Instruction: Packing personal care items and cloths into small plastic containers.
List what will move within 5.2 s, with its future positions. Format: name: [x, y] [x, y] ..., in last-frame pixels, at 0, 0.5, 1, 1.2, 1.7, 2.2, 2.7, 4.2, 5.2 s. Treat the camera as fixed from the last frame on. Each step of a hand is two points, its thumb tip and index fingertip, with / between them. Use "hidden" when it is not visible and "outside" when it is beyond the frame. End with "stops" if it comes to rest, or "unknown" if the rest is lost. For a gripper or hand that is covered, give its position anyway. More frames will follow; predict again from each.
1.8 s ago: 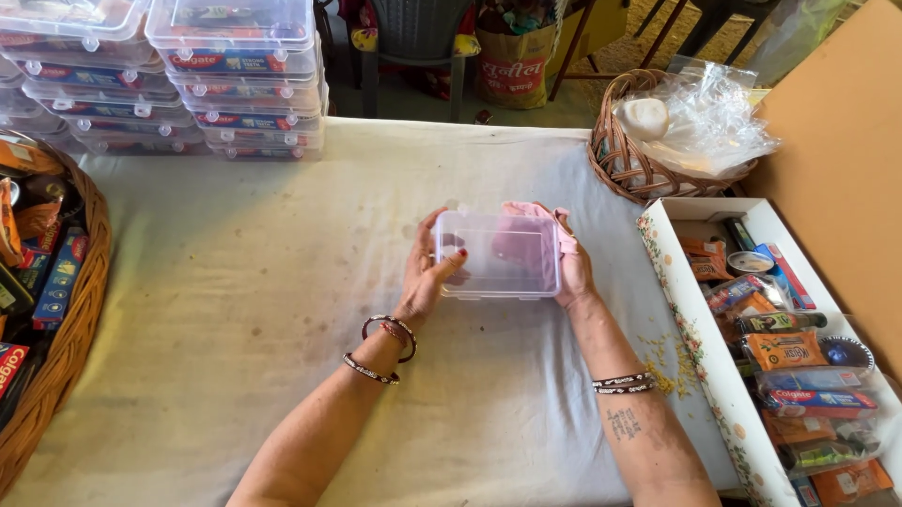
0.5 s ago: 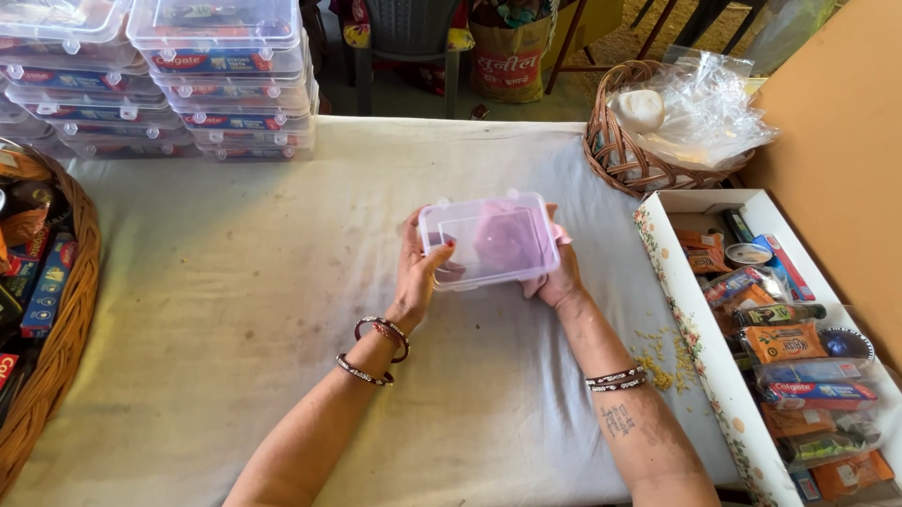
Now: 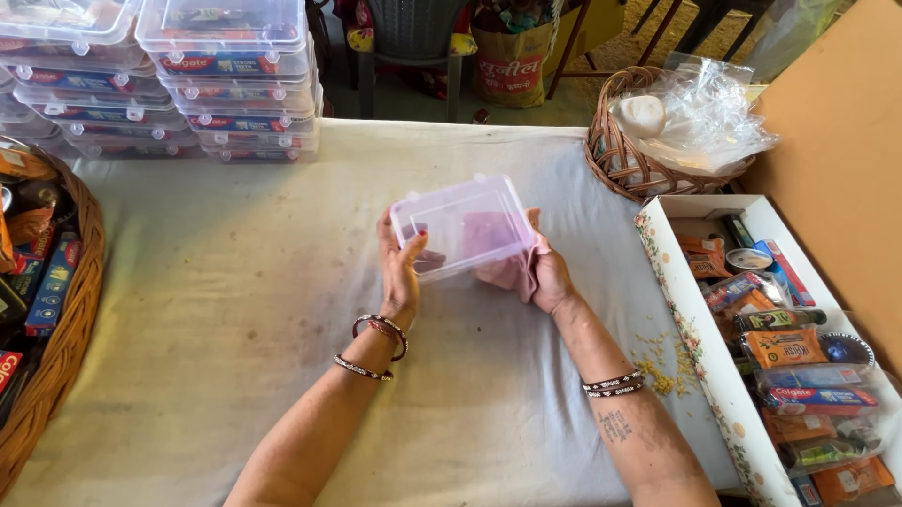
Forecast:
clear plastic container with hinged lid: [462, 230] [508, 260] [443, 215] [430, 200] [490, 238] [492, 249] [489, 248] [466, 230] [467, 228]
pink cloth: [502, 251] [529, 235] [485, 267] [482, 262] [537, 233] [463, 250] [529, 219] [508, 251] [507, 251]
left hand: [427, 237]/[400, 204] [480, 269]/[465, 230] [431, 238]/[397, 208] [435, 231]/[384, 205] [437, 235]/[417, 218] [456, 263]/[427, 210] [464, 250]/[430, 214] [430, 239]/[403, 206] [427, 237]/[402, 206]
right hand: [536, 225]/[508, 222] [561, 213]/[534, 210] [499, 244]/[482, 252] [504, 237]/[487, 244] [552, 218]/[550, 208] [458, 274]/[466, 240] [509, 232]/[513, 200] [543, 230]/[531, 225] [538, 229]/[530, 222]

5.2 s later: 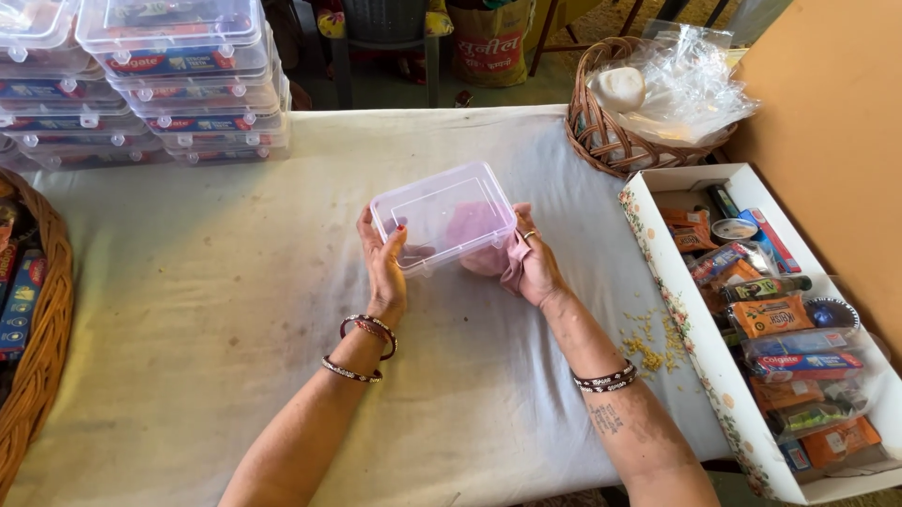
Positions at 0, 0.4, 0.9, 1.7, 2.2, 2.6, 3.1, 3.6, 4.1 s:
clear plastic container with hinged lid: [444, 218] [490, 253] [489, 253] [490, 252] [490, 250] [459, 223] [481, 246] [464, 229] [469, 232]
pink cloth: [488, 239] [514, 223] [513, 226] [514, 224] [514, 223] [503, 235] [506, 228] [499, 236] [501, 233]
left hand: [402, 231]/[375, 200] [443, 249]/[427, 210] [443, 249]/[428, 210] [448, 246]/[427, 204] [445, 243]/[429, 206] [416, 228]/[392, 199] [436, 237]/[417, 203] [417, 230]/[395, 202] [423, 229]/[404, 199]
right hand: [518, 215]/[510, 209] [553, 206]/[529, 200] [555, 203]/[519, 199] [557, 201]/[513, 199] [553, 203]/[529, 198] [528, 214]/[517, 209] [548, 204]/[523, 201] [530, 211]/[515, 211] [533, 209]/[517, 206]

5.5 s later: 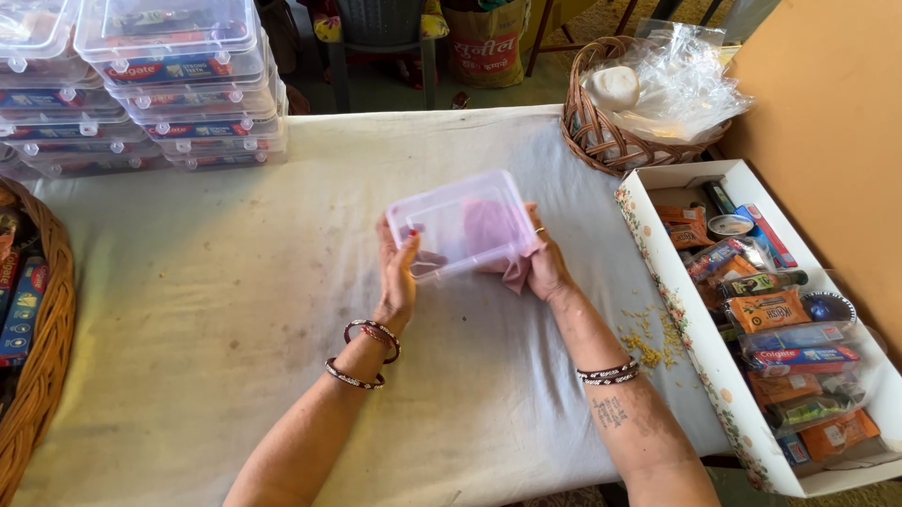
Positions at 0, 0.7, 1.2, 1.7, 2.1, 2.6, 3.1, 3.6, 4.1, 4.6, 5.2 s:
clear plastic container with hinged lid: [461, 227] [444, 219] [490, 251] [451, 220] [485, 250] [429, 215] [483, 238] [481, 240] [446, 216] [491, 253] [430, 214]
pink cloth: [500, 239] [494, 242] [507, 227] [494, 241] [505, 230] [510, 231] [472, 214] [516, 206] [501, 233] [512, 224] [474, 262]
left hand: [413, 233]/[389, 206] [403, 230]/[379, 205] [443, 243]/[425, 210] [407, 229]/[382, 201] [438, 242]/[421, 205] [400, 223]/[361, 201] [463, 262]/[419, 209] [464, 259]/[426, 209] [419, 234]/[382, 197] [473, 268]/[446, 225] [426, 235]/[385, 204]
right hand: [533, 212]/[509, 206] [521, 213]/[511, 212] [547, 203]/[526, 199] [527, 212]/[509, 204] [546, 203]/[517, 201] [518, 215]/[508, 207] [446, 266]/[437, 221] [530, 208]/[532, 180] [530, 210]/[503, 204] [543, 202]/[509, 200] [494, 237]/[480, 227]

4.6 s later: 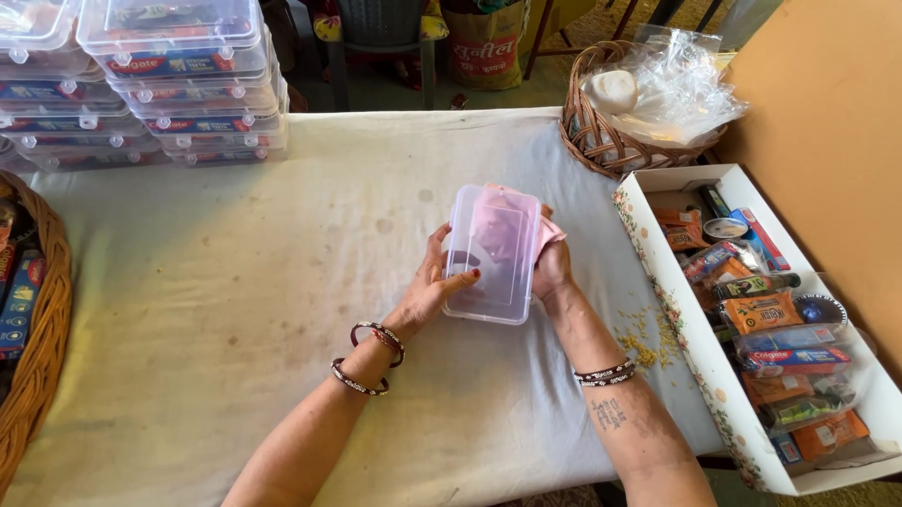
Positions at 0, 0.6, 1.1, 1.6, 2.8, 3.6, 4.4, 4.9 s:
clear plastic container with hinged lid: [492, 255] [432, 215] [442, 208] [488, 254] [486, 256] [486, 250] [484, 234] [448, 228]
pink cloth: [513, 227] [475, 264] [498, 242] [529, 212] [519, 206] [517, 214] [516, 217] [473, 241]
left hand: [474, 270]/[448, 226] [428, 236]/[387, 204] [409, 221]/[365, 202] [457, 250]/[428, 207] [458, 255]/[432, 216] [441, 245]/[424, 214] [443, 239]/[427, 227] [434, 232]/[395, 204]
right hand: [544, 205]/[511, 202] [496, 240]/[481, 229] [512, 223]/[498, 208] [543, 205]/[538, 199] [549, 206]/[534, 195] [534, 213]/[514, 211] [554, 202]/[517, 197] [507, 227]/[489, 223]

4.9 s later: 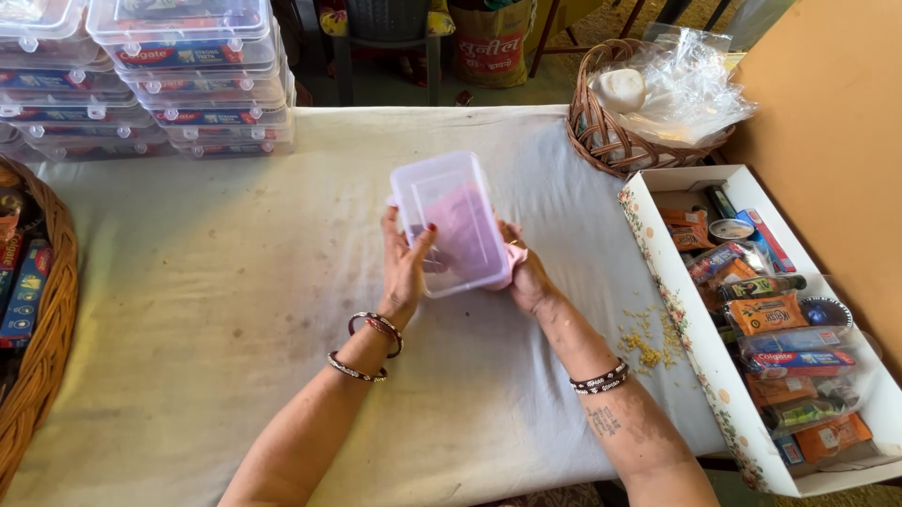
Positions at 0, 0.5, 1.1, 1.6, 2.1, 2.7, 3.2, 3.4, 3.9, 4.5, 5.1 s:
clear plastic container with hinged lid: [450, 225] [436, 207] [482, 241] [480, 233] [477, 232] [438, 212] [490, 227] [496, 225] [461, 193] [466, 214] [478, 227]
pink cloth: [475, 238] [485, 229] [548, 205] [466, 211] [527, 198] [491, 227] [540, 215] [543, 215] [480, 241] [510, 222] [475, 214]
left hand: [436, 229]/[397, 201] [403, 213]/[373, 195] [446, 239]/[417, 198] [452, 246]/[418, 206] [446, 241]/[414, 196] [395, 219]/[368, 195] [455, 249]/[447, 210] [463, 250]/[450, 209] [440, 229]/[419, 195] [428, 226]/[405, 201] [452, 245]/[411, 198]
right hand: [509, 224]/[490, 221] [496, 226]/[491, 215] [541, 202]/[535, 207] [457, 251]/[455, 211] [536, 207]/[532, 187] [524, 218]/[507, 220] [568, 200]/[525, 189] [571, 200]/[527, 188] [509, 220]/[486, 213] [529, 205]/[534, 221] [476, 232]/[487, 206]

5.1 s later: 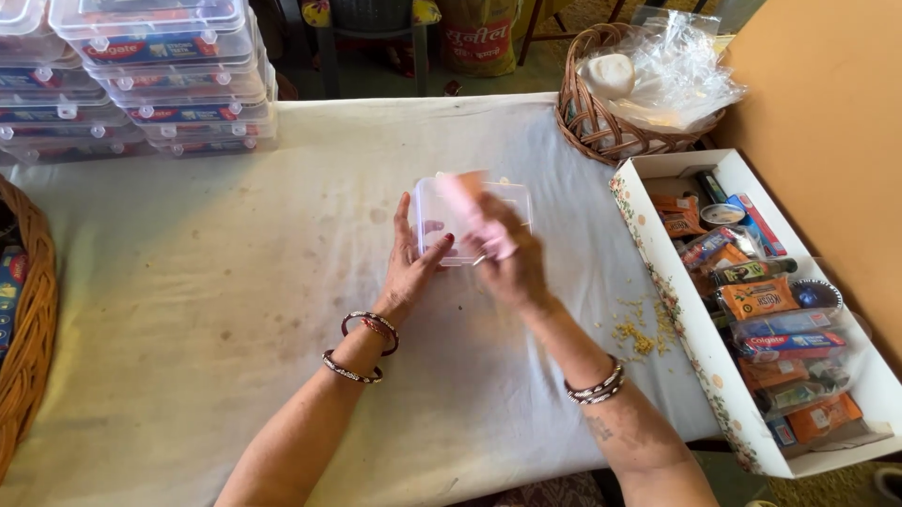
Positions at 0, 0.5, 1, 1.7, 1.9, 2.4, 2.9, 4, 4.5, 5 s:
clear plastic container with hinged lid: [474, 223] [469, 222] [460, 218] [435, 219] [461, 251] [455, 225] [466, 221] [445, 211] [467, 222] [469, 230]
pink cloth: [471, 210] [501, 192] [531, 200] [503, 236] [519, 217] [511, 238] [535, 221] [521, 220] [526, 228] [528, 235]
left hand: [448, 241]/[405, 195] [450, 238]/[403, 199] [410, 215]/[392, 187] [406, 226]/[372, 184] [421, 236]/[419, 191] [413, 229]/[388, 185] [449, 242]/[407, 190] [442, 238]/[367, 183] [453, 253]/[396, 180] [436, 234]/[390, 185]
right hand: [472, 228]/[482, 202] [489, 218]/[497, 181] [552, 196]/[540, 192] [514, 202]/[493, 214] [535, 192]/[521, 205] [510, 204]/[512, 224] [522, 203]/[524, 207] [520, 204]/[524, 199] [513, 209]/[519, 185] [512, 211]/[512, 200]

